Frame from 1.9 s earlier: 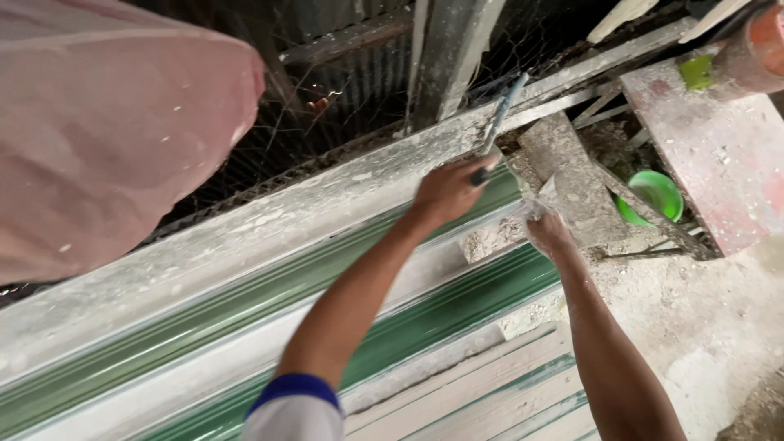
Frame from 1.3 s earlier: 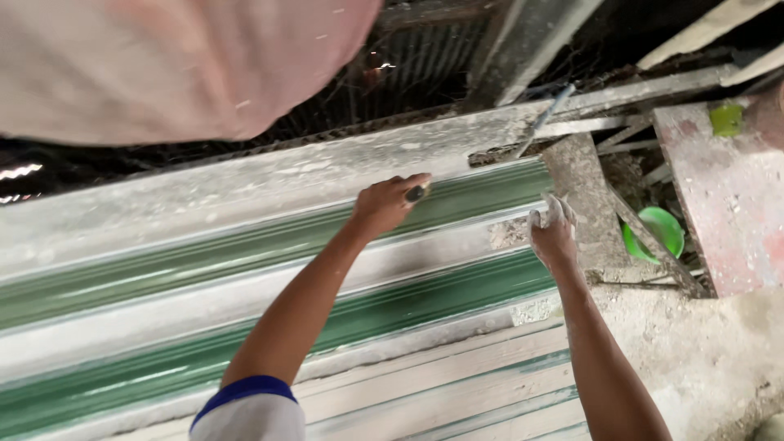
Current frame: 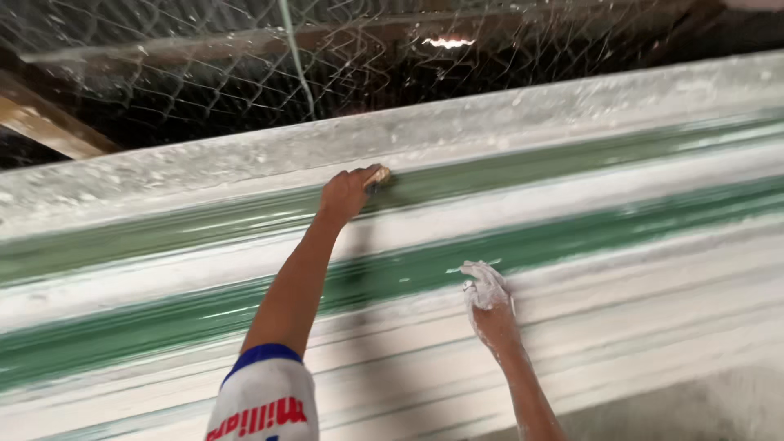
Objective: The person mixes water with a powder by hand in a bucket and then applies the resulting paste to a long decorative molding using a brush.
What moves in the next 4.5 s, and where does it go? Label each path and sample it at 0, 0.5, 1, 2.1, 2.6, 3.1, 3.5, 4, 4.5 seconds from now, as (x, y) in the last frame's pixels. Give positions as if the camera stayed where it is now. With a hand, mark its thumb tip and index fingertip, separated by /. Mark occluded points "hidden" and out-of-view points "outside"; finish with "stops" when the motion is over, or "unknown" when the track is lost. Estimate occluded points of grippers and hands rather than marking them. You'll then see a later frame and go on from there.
wooden paintbrush with black-tipped handle: (377, 179) (232, 210) (16, 266) (56, 253) (290, 203) (461, 166) (594, 154) (742, 123) outside
left hand: (365, 189)/(381, 162) (221, 219)/(239, 199) (14, 275)/(27, 247) (61, 272)/(42, 261) (290, 223)/(277, 220) (467, 181)/(451, 180) (600, 170)/(586, 169) (751, 138)/(732, 137) outside
right hand: (466, 288)/(458, 273) (334, 301)/(324, 287) (220, 280)/(214, 268) (182, 248)/(190, 217) (377, 278)/(372, 258) (590, 285)/(585, 266) (698, 271)/(681, 264) outside outside

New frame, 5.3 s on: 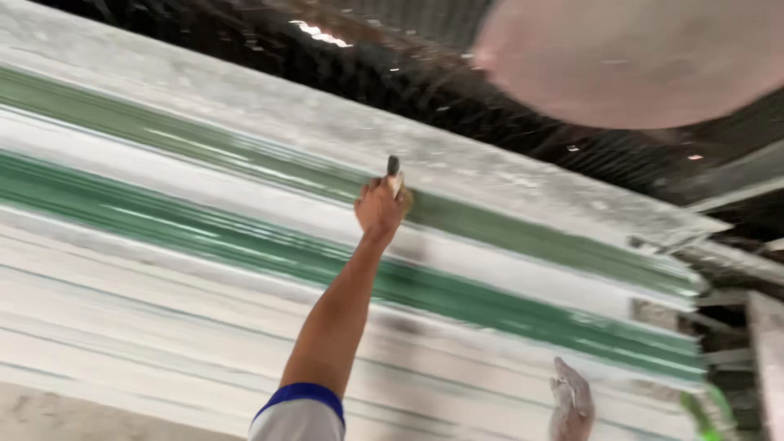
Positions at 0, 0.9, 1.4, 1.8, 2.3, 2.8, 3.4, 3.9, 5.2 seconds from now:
wooden paintbrush with black-tipped handle: (396, 185) outside outside outside outside stops
left hand: (403, 204)/(391, 193) outside outside outside outside outside outside outside outside
right hand: (558, 391)/(559, 369) (53, 216)/(62, 205) outside outside outside outside outside outside outside

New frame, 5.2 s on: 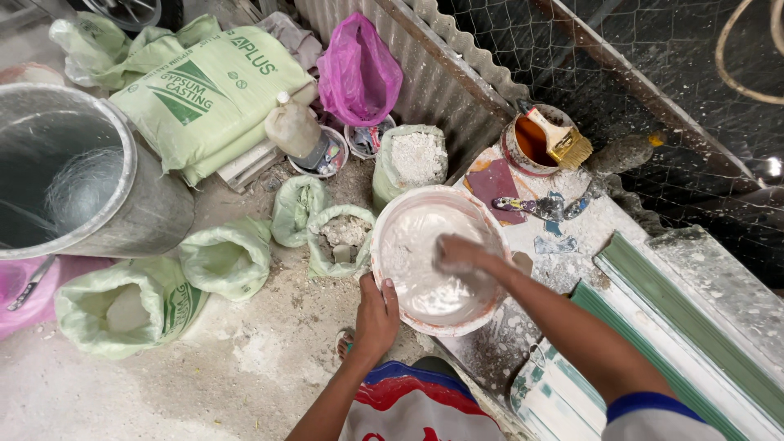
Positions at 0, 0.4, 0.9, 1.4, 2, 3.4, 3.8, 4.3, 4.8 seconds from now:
right hand: (431, 277)/(434, 257) (406, 239)/(404, 231) (399, 256)/(407, 262) (425, 295)/(433, 299) (406, 264)/(413, 254) (412, 268)/(416, 271) (424, 272)/(422, 283) (419, 253)/(423, 260) (415, 272)/(409, 283)

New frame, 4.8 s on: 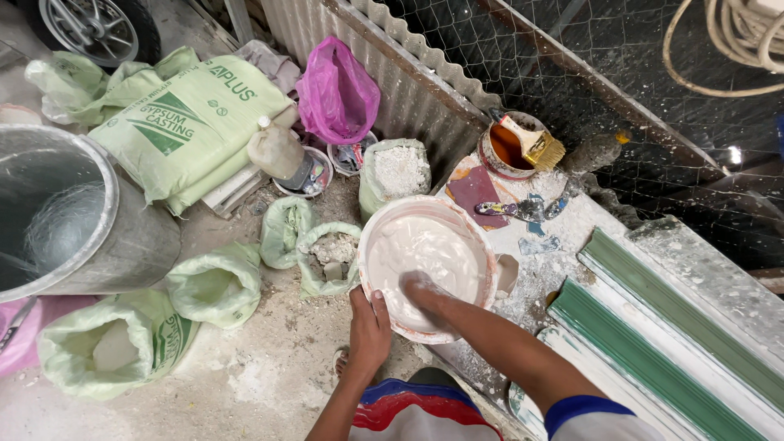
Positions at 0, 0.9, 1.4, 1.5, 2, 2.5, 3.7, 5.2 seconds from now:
left hand: (378, 302)/(376, 301) (381, 297)/(379, 298) (378, 294)/(378, 292) (371, 294)/(378, 294) (324, 291)/(345, 301) (372, 276)/(357, 266) (387, 283)/(367, 269) (390, 284)/(368, 270)
right hand: (407, 282)/(402, 294) (417, 282)/(413, 292) (413, 275)/(421, 271) (399, 260)/(404, 257) (417, 272)/(400, 268) (413, 288)/(409, 287) (406, 285)/(399, 274) (414, 274)/(408, 270)

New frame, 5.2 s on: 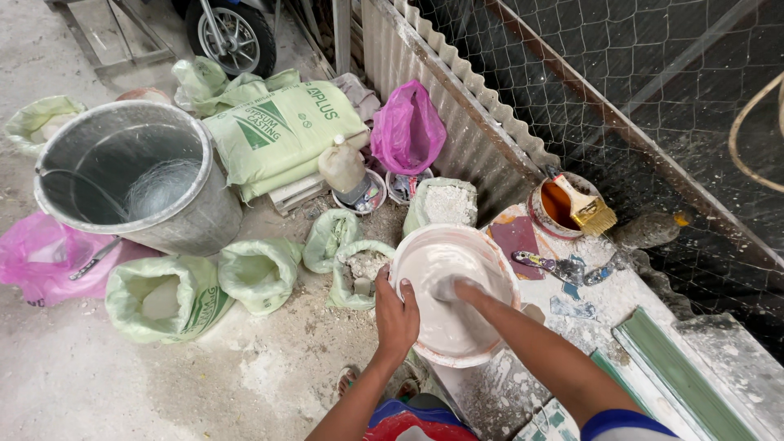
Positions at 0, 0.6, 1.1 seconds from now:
right hand: (433, 297)/(429, 294) (441, 315)/(440, 311) (438, 316)/(440, 327)

